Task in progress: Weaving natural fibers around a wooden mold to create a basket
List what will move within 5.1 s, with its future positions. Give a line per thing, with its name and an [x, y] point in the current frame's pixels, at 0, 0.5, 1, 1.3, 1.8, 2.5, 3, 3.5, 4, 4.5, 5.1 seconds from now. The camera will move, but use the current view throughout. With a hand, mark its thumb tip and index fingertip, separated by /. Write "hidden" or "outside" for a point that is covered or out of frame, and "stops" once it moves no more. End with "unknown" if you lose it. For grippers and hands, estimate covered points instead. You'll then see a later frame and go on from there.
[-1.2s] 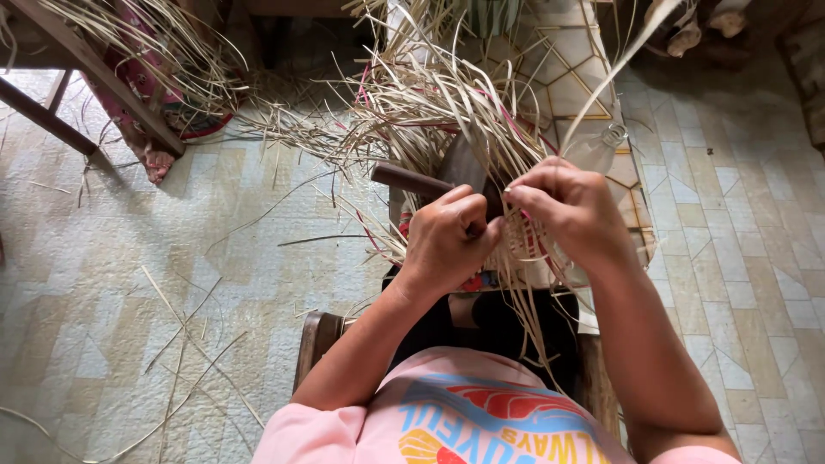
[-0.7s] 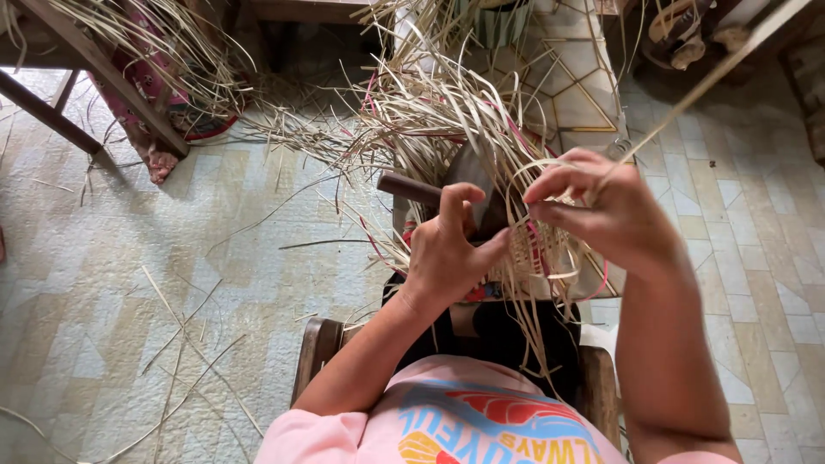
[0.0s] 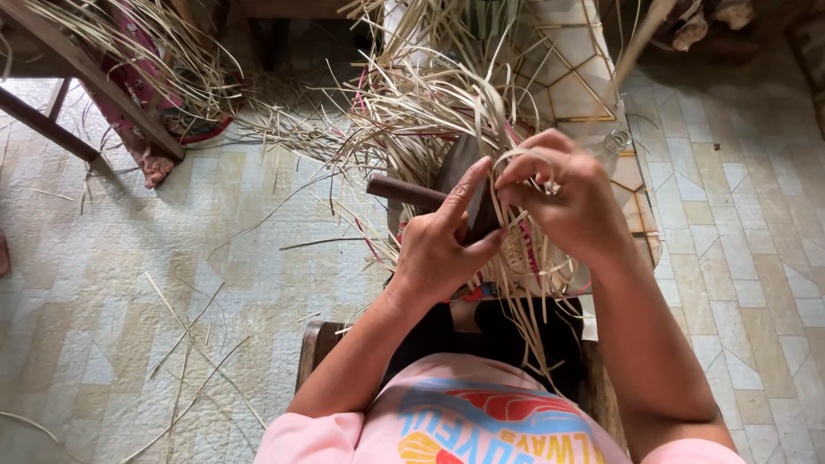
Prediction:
bunch of long pale fiber strips: [567, 152] [589, 272] [581, 255] [583, 236] [553, 181] [563, 186] [589, 224] [588, 236] [596, 195] [628, 148] [614, 163]
left hand: [501, 242]/[482, 162] [500, 234]/[465, 153] [505, 232]/[467, 130] [505, 227]/[479, 124] [503, 231]/[492, 142] [502, 226]/[518, 141] [504, 230]/[503, 138] [510, 220]/[485, 130] [511, 217]/[508, 132] [511, 221]/[510, 145] [512, 225]/[512, 145]
right hand: [499, 195]/[503, 188] [538, 281]/[552, 263] [523, 257]/[529, 256] [522, 242]/[517, 247] [505, 185]/[501, 189] [505, 201]/[503, 198] [536, 242]/[533, 237] [524, 248]/[534, 234] [536, 205]/[527, 200] [567, 167]/[568, 153] [572, 179]/[569, 179]

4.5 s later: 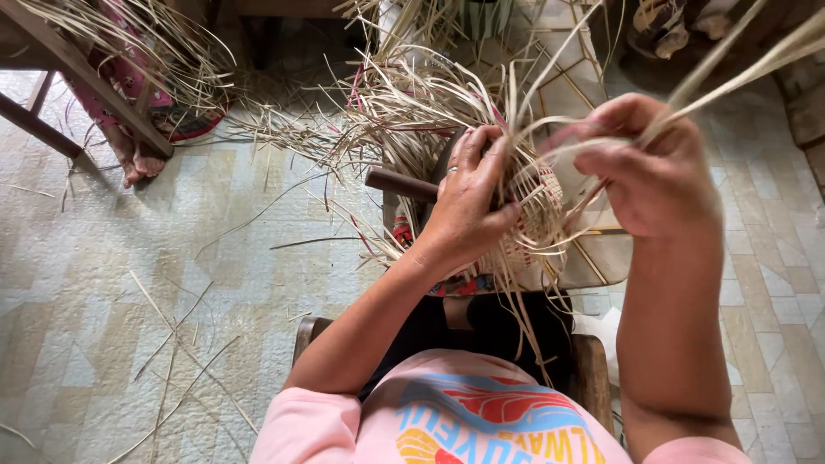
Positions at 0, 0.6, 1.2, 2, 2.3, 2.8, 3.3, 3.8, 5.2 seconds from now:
bunch of long pale fiber strips: [632, 139] [617, 154] [594, 210] [580, 156] [606, 140] [571, 124] [645, 191] [590, 205] [572, 148]
left hand: [515, 213]/[514, 138] [516, 217]/[516, 139] [525, 206]/[521, 123] [523, 208]/[523, 132] [520, 202]/[533, 135] [528, 209]/[523, 104] [531, 205]/[514, 105] [527, 204]/[534, 130] [534, 197]/[548, 127]
right hand: [573, 157]/[574, 144] [576, 170]/[574, 170] [530, 242]/[544, 233] [530, 166]/[528, 171] [554, 165]/[558, 156] [534, 161]/[534, 157] [582, 211]/[596, 192] [540, 228]/[555, 225] [530, 181]/[538, 181]

